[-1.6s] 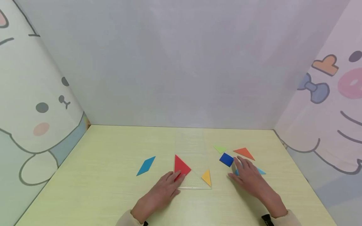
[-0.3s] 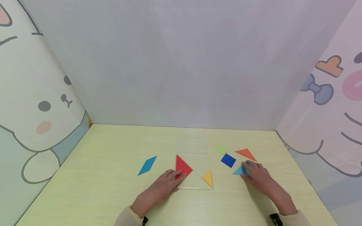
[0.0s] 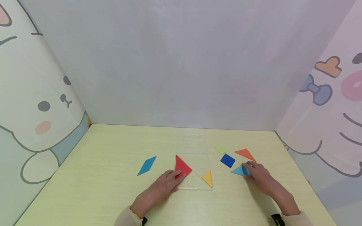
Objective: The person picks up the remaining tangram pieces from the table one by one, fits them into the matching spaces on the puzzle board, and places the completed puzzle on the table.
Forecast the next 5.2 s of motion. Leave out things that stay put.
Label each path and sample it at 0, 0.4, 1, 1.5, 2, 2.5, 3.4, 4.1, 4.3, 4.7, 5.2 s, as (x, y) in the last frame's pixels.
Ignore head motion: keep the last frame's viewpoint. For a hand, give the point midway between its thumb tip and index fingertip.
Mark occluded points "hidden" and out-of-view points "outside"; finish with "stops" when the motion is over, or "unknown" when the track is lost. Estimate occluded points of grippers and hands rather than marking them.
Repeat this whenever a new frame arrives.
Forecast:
large light blue triangle: (245, 171) (245, 172) (244, 172) (243, 174) (240, 174) (233, 175) (219, 174) (211, 177) (208, 176) (203, 178) (198, 180)
right hand: (245, 173) (245, 174) (244, 174) (244, 172) (241, 171) (235, 171) (220, 171) (210, 173) (208, 173) (202, 175) (195, 178)

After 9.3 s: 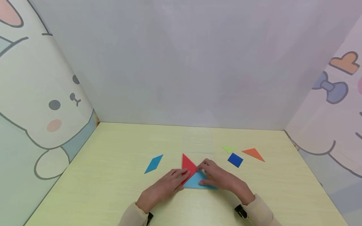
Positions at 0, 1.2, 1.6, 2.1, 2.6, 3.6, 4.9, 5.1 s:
left hand: (187, 184) (186, 184) (186, 184) (186, 184) (187, 183) (170, 166) (153, 164) (153, 164)
right hand: (199, 180) (208, 188) (209, 192) (208, 191) (210, 188) stops

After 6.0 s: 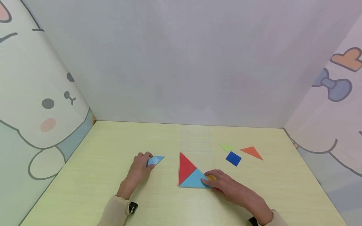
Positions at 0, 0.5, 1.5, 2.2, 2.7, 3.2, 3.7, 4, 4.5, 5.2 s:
blue parallelogram: (152, 163) (154, 163) (160, 162) (169, 158) (176, 157) (182, 155) (187, 155) (190, 155) (193, 156) (195, 156)
left hand: (151, 163) (153, 164) (160, 161) (168, 158) (174, 156) (181, 156) (187, 155) (190, 155) (194, 155) (195, 156)

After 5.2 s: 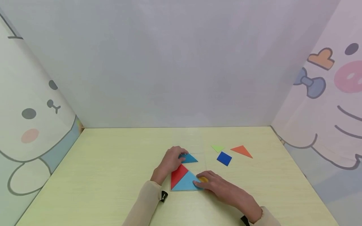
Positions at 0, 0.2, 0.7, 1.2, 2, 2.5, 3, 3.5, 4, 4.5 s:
left hand: (187, 158) (187, 159) (188, 160) (187, 161) (187, 161) (185, 161) (187, 164) (186, 166) (186, 165) (185, 169)

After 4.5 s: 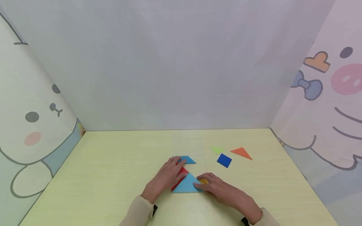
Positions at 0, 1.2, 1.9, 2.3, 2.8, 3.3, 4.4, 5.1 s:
left hand: (185, 170) (184, 188) stops
right hand: (200, 192) (200, 191) (200, 190) (204, 182) (213, 174) (219, 168) (225, 164) (226, 163)

